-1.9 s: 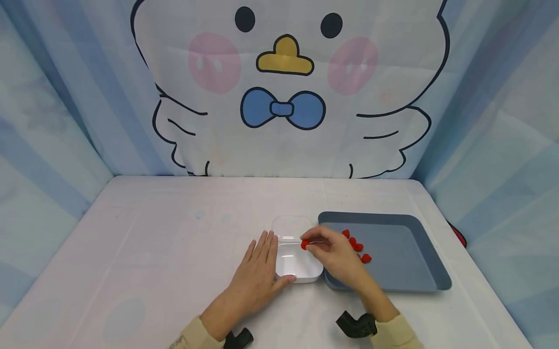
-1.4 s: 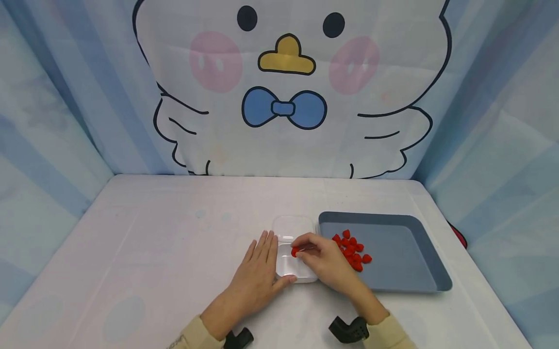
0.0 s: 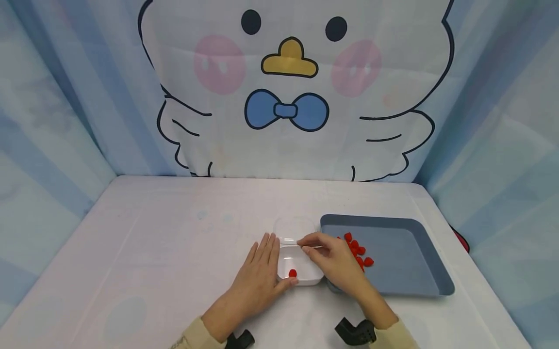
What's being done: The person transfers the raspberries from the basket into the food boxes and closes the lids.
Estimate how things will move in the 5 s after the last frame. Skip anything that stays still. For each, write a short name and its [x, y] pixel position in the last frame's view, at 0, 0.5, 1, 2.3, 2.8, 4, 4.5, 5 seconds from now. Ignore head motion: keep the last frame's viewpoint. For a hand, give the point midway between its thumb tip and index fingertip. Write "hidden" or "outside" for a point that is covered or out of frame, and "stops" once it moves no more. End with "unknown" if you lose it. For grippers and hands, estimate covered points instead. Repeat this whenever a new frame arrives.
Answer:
red raspberry: [362, 250] [362, 250] [362, 250] [362, 250] [362, 250] [362, 250] [364, 246] [361, 238]
right hand: [302, 246] [334, 231] [360, 226] [366, 235] [363, 240] [362, 243] [365, 241] [363, 235]

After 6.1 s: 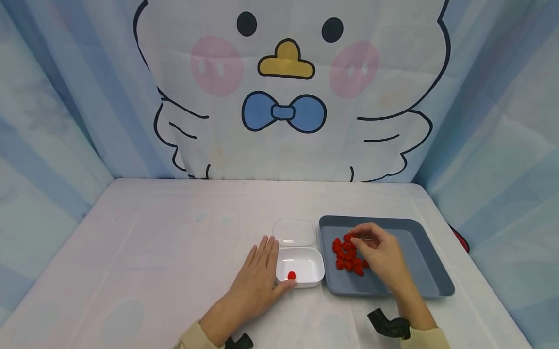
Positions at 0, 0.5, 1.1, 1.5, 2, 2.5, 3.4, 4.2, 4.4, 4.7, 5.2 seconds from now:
red raspberry: [348, 237] [346, 238] [334, 241] [326, 244] [313, 250] [303, 255] [297, 271] stops
right hand: [351, 234] [348, 236] [335, 237] [327, 240] [313, 247] [301, 254] [296, 259] [323, 241] [332, 236] [345, 231] [352, 232]

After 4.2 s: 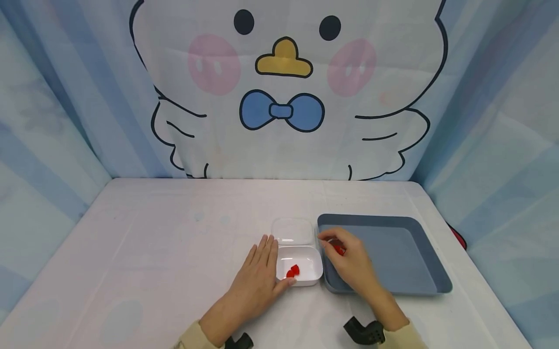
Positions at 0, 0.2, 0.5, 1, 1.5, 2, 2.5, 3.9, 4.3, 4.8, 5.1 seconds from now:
red raspberry: [351, 243] [351, 243] [351, 243] [351, 243] [351, 243] [352, 244] [352, 243] [348, 236] [343, 235] [333, 237] [327, 240]
right hand: [321, 240] [331, 235] [343, 230] [350, 230] [350, 234] [351, 237] [352, 238] [349, 230] [344, 230] [335, 232] [328, 234]

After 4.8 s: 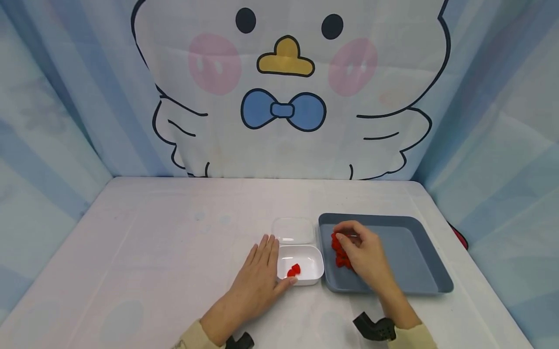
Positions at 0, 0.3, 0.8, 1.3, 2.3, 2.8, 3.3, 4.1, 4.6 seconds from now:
red raspberry: [335, 237] [328, 240] [316, 245] [307, 252] [314, 263] stops
right hand: [336, 231] [329, 234] [318, 240] [310, 247] [302, 255] [318, 243] [345, 231] [369, 239] [364, 252]

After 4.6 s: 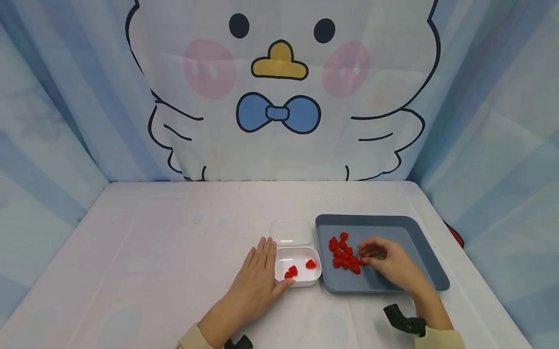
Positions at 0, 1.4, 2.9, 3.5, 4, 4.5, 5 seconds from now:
red raspberry: [364, 260] [360, 247] [312, 246] [302, 256] [307, 273] stops
right hand: [361, 252] [358, 242] [313, 244] [303, 252] [301, 256] [312, 246] [327, 236]

